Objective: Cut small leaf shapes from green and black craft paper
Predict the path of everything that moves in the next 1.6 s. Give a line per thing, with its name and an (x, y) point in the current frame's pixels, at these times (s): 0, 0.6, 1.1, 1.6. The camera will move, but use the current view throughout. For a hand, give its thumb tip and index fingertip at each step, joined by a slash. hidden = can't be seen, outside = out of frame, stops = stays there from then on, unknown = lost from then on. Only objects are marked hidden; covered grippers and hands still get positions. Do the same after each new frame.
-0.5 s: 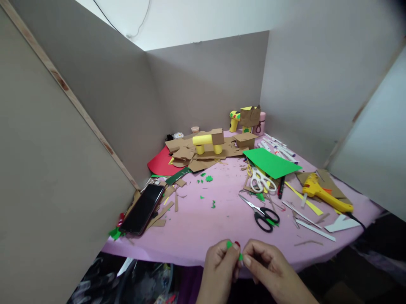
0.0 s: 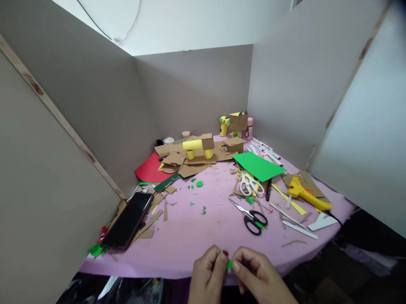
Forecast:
small green paper piece: (226, 261) (231, 249) (235, 249) (246, 261)
black-handled scissors: (250, 217) (248, 216) (258, 225) (260, 246)
left hand: (228, 251)/(224, 273) (239, 256)/(229, 262) (242, 253)/(235, 262) (252, 269)/(245, 278)
right hand: (229, 258)/(235, 274) (255, 221)/(250, 215) (262, 234)/(251, 220) (243, 260)/(248, 240)

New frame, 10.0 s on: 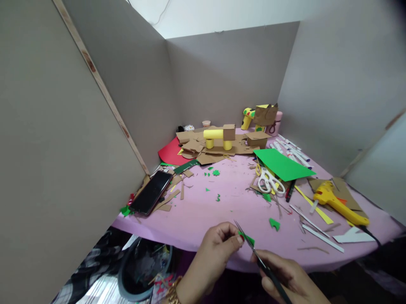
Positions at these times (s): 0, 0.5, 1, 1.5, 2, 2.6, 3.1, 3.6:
small green paper piece: (247, 239) (248, 224) (247, 218) (238, 219) (239, 215) stops
black-handled scissors: (261, 264) (262, 246) (260, 237) (261, 208) (263, 202) stops
left hand: (247, 239)/(243, 245) (247, 225)/(244, 228) (245, 218)/(243, 221) (233, 215)/(231, 218) (237, 214)/(237, 222) (241, 220)/(247, 226) (235, 219)/(239, 227) (237, 218)/(237, 222)
right hand: (259, 278)/(250, 267) (257, 254)/(251, 255) (253, 245)/(250, 245) (264, 217)/(256, 202) (243, 212)/(243, 226) (241, 214)/(242, 226) (235, 218)/(236, 221) (237, 217)/(237, 225)

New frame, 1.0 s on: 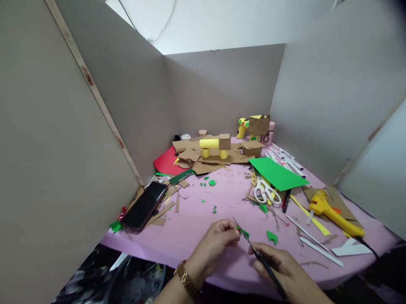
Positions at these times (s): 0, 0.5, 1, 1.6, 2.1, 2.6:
small green paper piece: (244, 233) (235, 234) (236, 230) stops
black-handled scissors: (258, 254) (259, 221) (260, 215) stops
left hand: (243, 234)/(240, 236) (230, 230)/(227, 233) (234, 228)/(234, 237) (238, 235)/(244, 241) (232, 233)/(237, 243) (234, 233)/(234, 237)
right hand: (251, 263)/(248, 263) (261, 231)/(254, 214) (240, 227)/(240, 241) (238, 229)/(239, 242) (232, 233)/(233, 236) (234, 232)/(235, 240)

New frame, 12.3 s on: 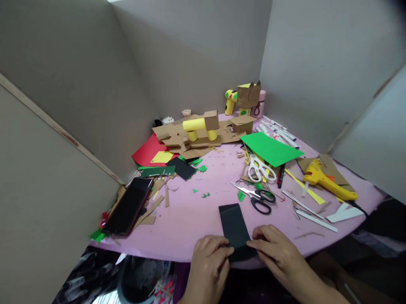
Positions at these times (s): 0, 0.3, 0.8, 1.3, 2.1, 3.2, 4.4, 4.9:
black craft paper strip: (236, 231) (235, 227) (236, 227) (246, 244) (245, 253) (238, 249) (237, 252) (238, 256)
left hand: (224, 256)/(236, 253) (227, 247)/(230, 253) (225, 247)/(230, 247) (234, 257)/(237, 266) (236, 246)/(232, 243) (235, 240)/(235, 249) (230, 240)/(230, 247) (229, 242)/(234, 229)
right hand: (259, 246)/(245, 250) (251, 244)/(251, 252) (254, 236)/(252, 245) (251, 234)/(246, 208) (254, 250)/(247, 217) (244, 246)/(252, 258) (239, 251)/(246, 262) (240, 250)/(241, 263)

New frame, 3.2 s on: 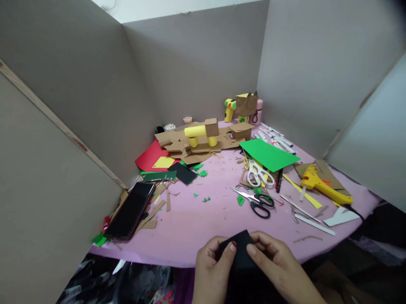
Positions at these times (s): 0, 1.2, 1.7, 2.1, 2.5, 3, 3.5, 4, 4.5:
left hand: (236, 242)/(235, 252) (231, 242)/(231, 250) (229, 244)/(234, 232) (233, 244)/(230, 233) (242, 255)/(235, 237) (242, 257)/(237, 243) (233, 256)/(225, 229) (235, 264)/(229, 229) (233, 262)/(230, 233)
right hand: (244, 248)/(252, 259) (240, 253)/(247, 264) (240, 252)/(241, 266) (240, 250)/(244, 264) (242, 245)/(243, 254) (241, 249)/(238, 246) (245, 238)/(238, 255) (245, 242)/(247, 261) (242, 248)/(245, 263)

